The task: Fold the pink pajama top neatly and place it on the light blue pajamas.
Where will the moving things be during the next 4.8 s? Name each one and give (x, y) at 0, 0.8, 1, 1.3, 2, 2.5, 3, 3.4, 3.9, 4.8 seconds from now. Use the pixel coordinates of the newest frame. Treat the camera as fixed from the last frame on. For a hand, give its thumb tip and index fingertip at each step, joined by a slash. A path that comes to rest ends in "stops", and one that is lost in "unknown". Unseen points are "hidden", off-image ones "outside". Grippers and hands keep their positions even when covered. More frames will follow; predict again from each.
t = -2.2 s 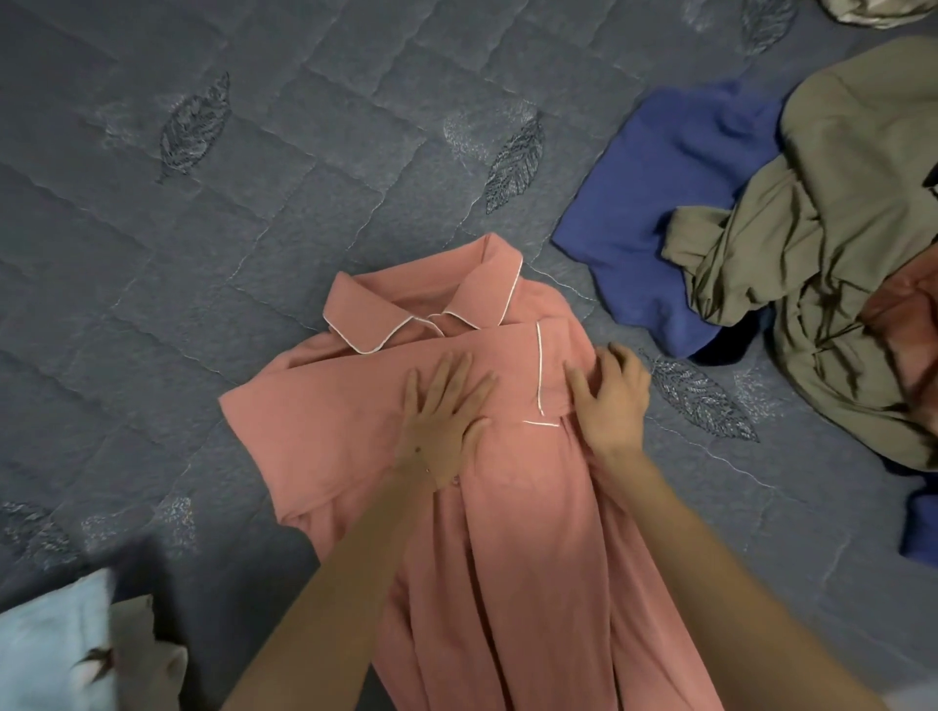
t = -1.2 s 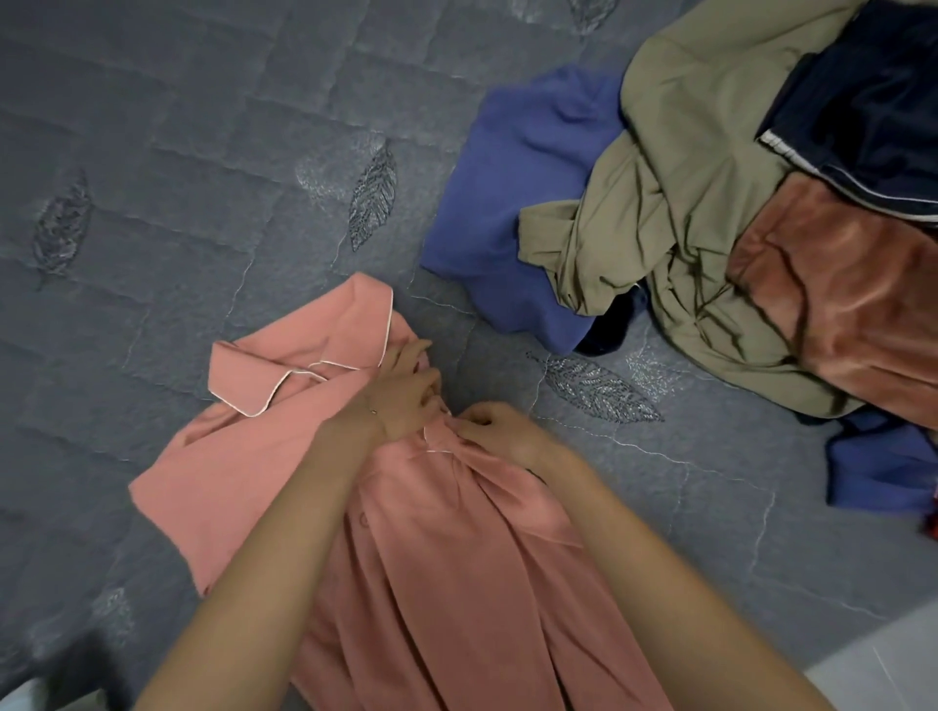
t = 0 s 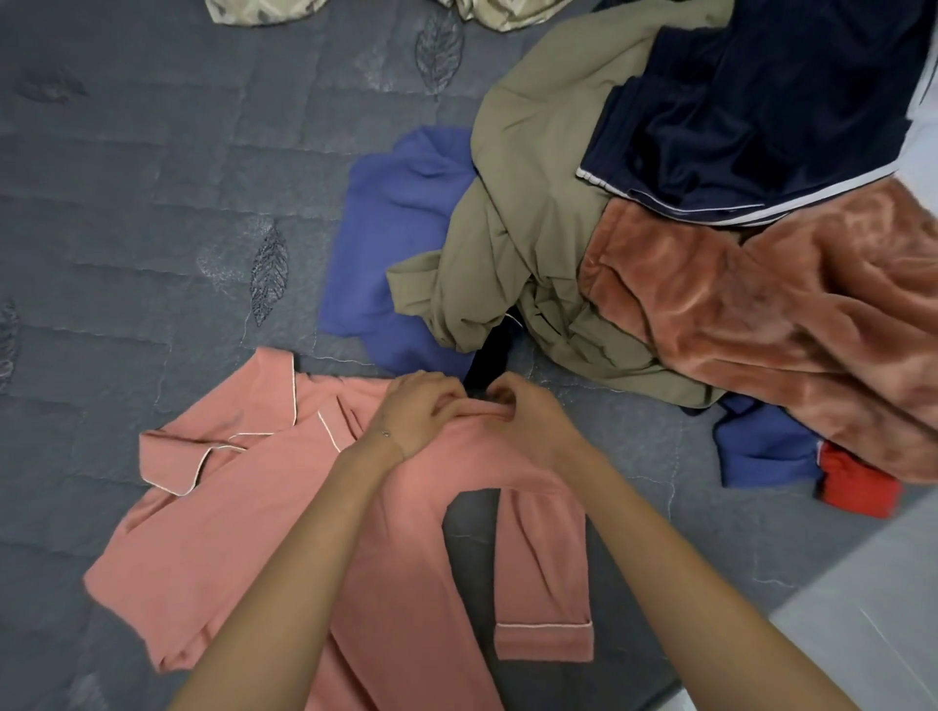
pink pajama top: (315, 550) (352, 568) (355, 565) (368, 555) (351, 577) (311, 579) (274, 588) (283, 576) (299, 598) (304, 645)
left hand: (466, 396)/(461, 406) (555, 375)/(546, 379) (537, 336)/(532, 348) (511, 323)/(506, 333) (574, 382)/(574, 368) (314, 441)/(314, 451) (78, 574)/(90, 590) (98, 591)/(108, 603) (218, 590)/(196, 545) outside
right hand: (485, 420)/(483, 405) (557, 386)/(572, 392) (608, 412)/(650, 412) (671, 405)/(704, 415) (596, 348)/(576, 366) (381, 408)/(397, 376) (323, 432)/(329, 414) (295, 414)/(309, 404) (284, 529)/(283, 472) (469, 698)/outside

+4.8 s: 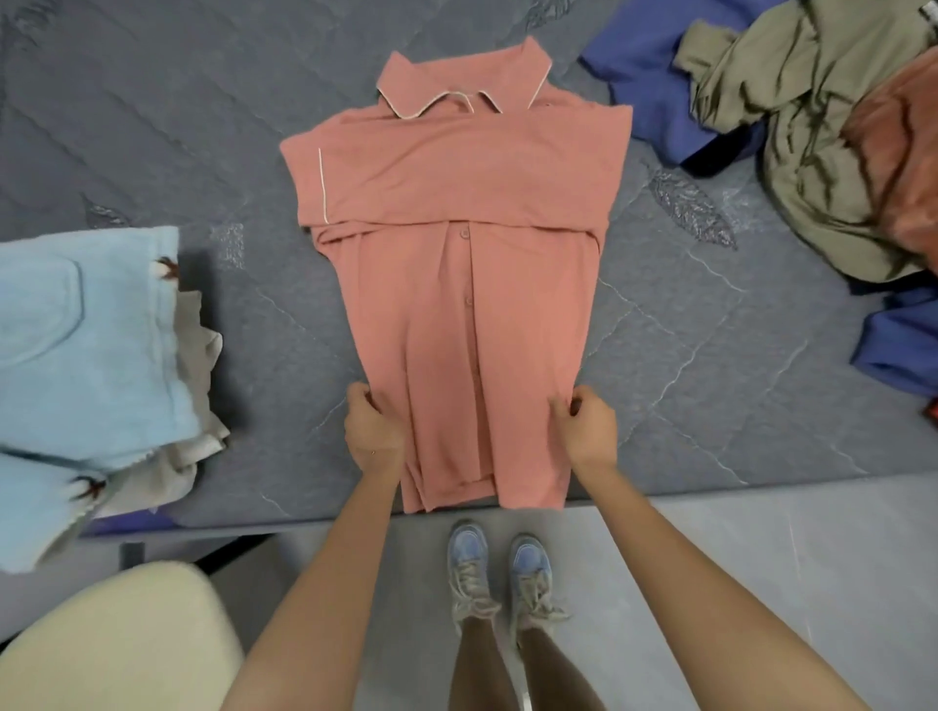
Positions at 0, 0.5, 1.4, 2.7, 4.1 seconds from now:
pink pajama top: (462, 271) (471, 291) (464, 222) (460, 146) (460, 142)
left hand: (368, 398)/(372, 400) (320, 408)/(323, 424) (323, 235)/(326, 243) (403, 101)/(385, 80) (303, 212)/(307, 214)
right hand: (556, 398)/(566, 416) (639, 389)/(643, 404) (589, 220)/(593, 219) (509, 80)/(540, 41) (548, 202)/(622, 177)

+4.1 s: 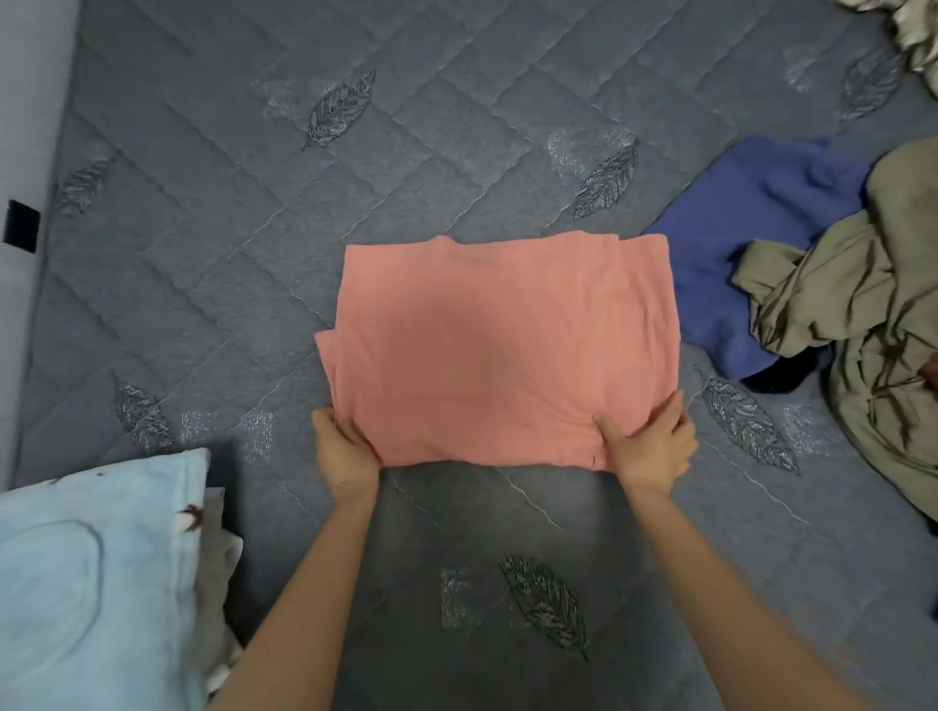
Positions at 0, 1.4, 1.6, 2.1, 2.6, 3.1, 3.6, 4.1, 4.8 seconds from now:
pink pajama top: (503, 352) (436, 359) (433, 355) (390, 368) (395, 363) (401, 369) (430, 423) (426, 429) (430, 431)
left hand: (336, 425)/(339, 423) (424, 336)/(454, 342) (431, 369)/(421, 342) (325, 393)/(295, 356) (414, 373)/(389, 332) (399, 401)/(367, 366) (352, 448)/(328, 473) (314, 439)/(323, 434) (302, 391)/(307, 387)
right hand: (595, 416)/(675, 393) (444, 335)/(441, 305) (445, 332)/(440, 298) (396, 338)/(408, 286) (393, 326)/(401, 287) (404, 307)/(425, 257) (480, 394)/(523, 341) (498, 361)/(510, 380) (510, 359)/(505, 370)

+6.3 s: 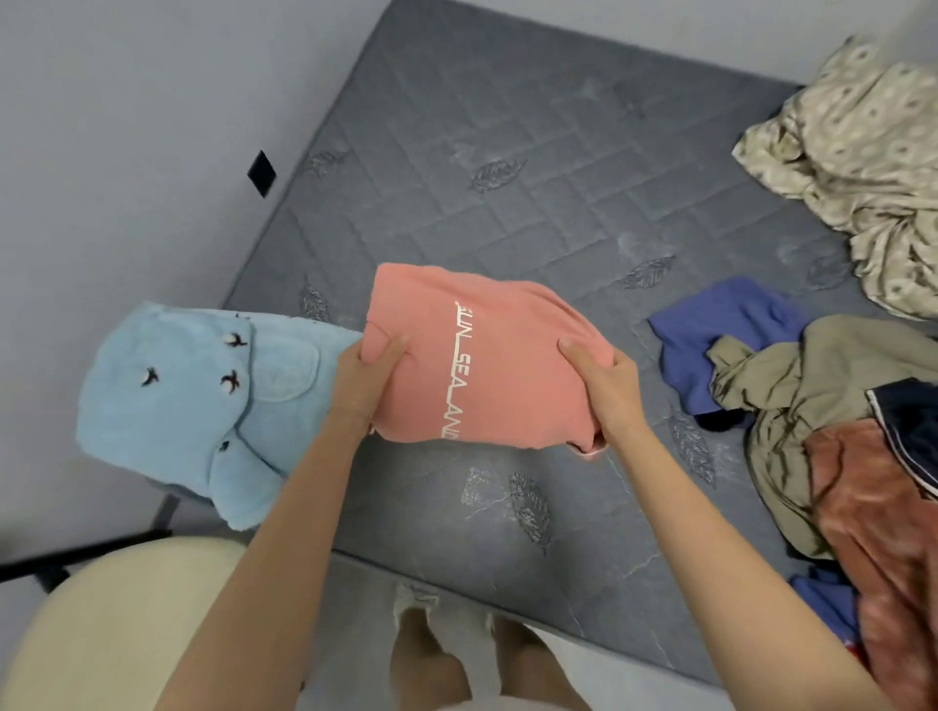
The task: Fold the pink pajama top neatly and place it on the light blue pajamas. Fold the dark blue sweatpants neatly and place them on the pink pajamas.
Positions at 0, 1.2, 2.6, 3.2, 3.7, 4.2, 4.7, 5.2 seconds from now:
pink pajama top: (484, 359) (192, 388) (169, 382) stops
dark blue sweatpants with white stripes: (909, 425) (909, 425) (909, 425) (909, 425) (909, 425) (909, 425) (926, 472) outside
left hand: (409, 335)/(402, 346) (98, 364)/(78, 390) (780, 617)/(756, 505) outside outside outside/(907, 388) (880, 416)/(868, 406) outside
right hand: (561, 343)/(571, 343) (229, 378)/(244, 401) (818, 682)/(908, 621) outside outside outside outside outside

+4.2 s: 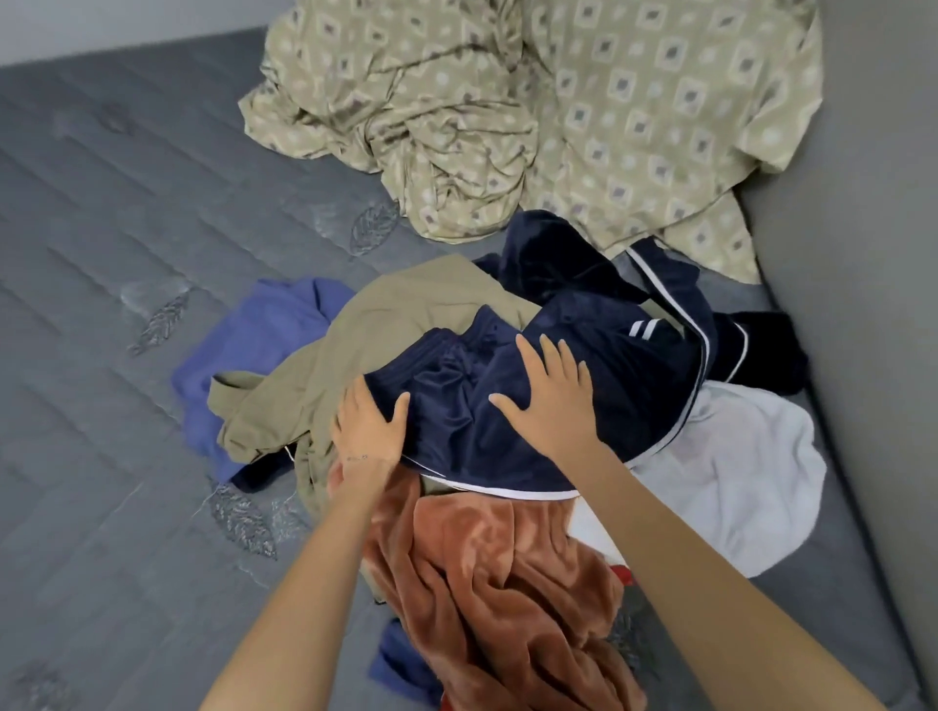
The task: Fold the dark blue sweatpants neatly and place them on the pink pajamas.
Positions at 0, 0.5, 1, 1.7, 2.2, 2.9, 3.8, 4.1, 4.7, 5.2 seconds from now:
dark blue sweatpants with white stripes: (542, 393) (532, 407) (464, 396) outside hidden hidden hidden hidden hidden hidden
left hand: (403, 391)/(356, 374) (386, 402)/(365, 398) (257, 366)/(247, 367) unknown
right hand: (493, 391)/(524, 333) (486, 345)/(515, 319) (459, 327)/(466, 345) unknown

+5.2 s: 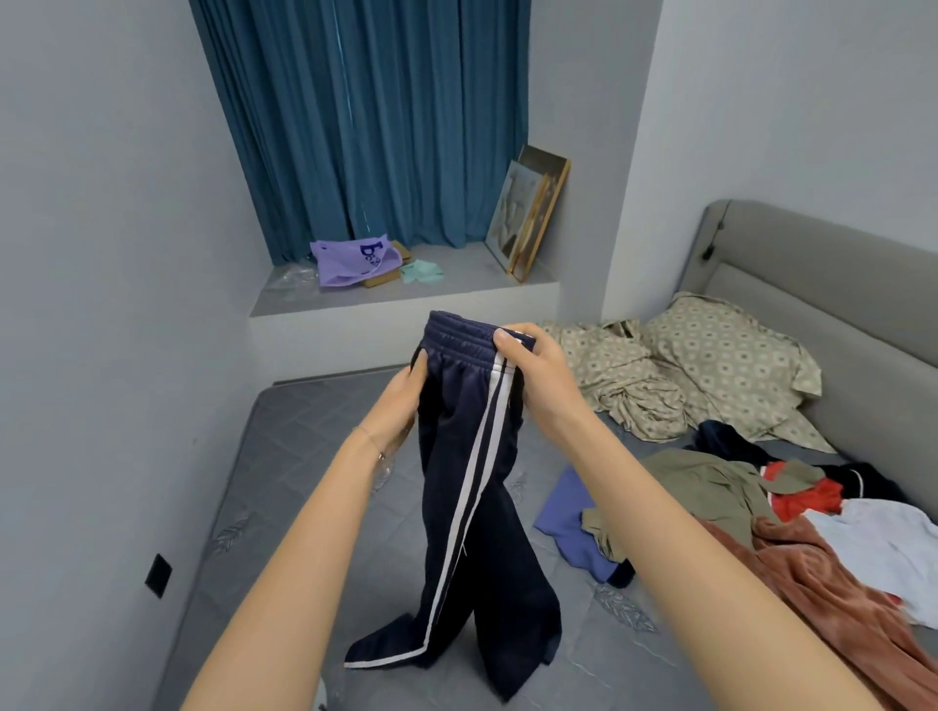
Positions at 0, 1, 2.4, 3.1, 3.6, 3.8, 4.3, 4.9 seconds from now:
dark blue sweatpants with white stripes: (469, 506) (405, 495) (610, 638) (596, 688) (596, 688) (588, 703) (576, 695) (566, 666)
left hand: (434, 346)/(455, 357) (357, 384)/(353, 403) (669, 539)/(667, 548) (599, 592)/(583, 572) (454, 623)/(444, 604) (445, 622)/(438, 609) (410, 613)/(400, 621) (393, 628)/(379, 613)
right hand: (493, 336)/(492, 343) (481, 375)/(498, 403) (748, 532)/(756, 544) (662, 585)/(664, 555) (563, 625)/(567, 592) (552, 631)/(558, 614) (552, 632)/(556, 634) (560, 600)/(558, 574)

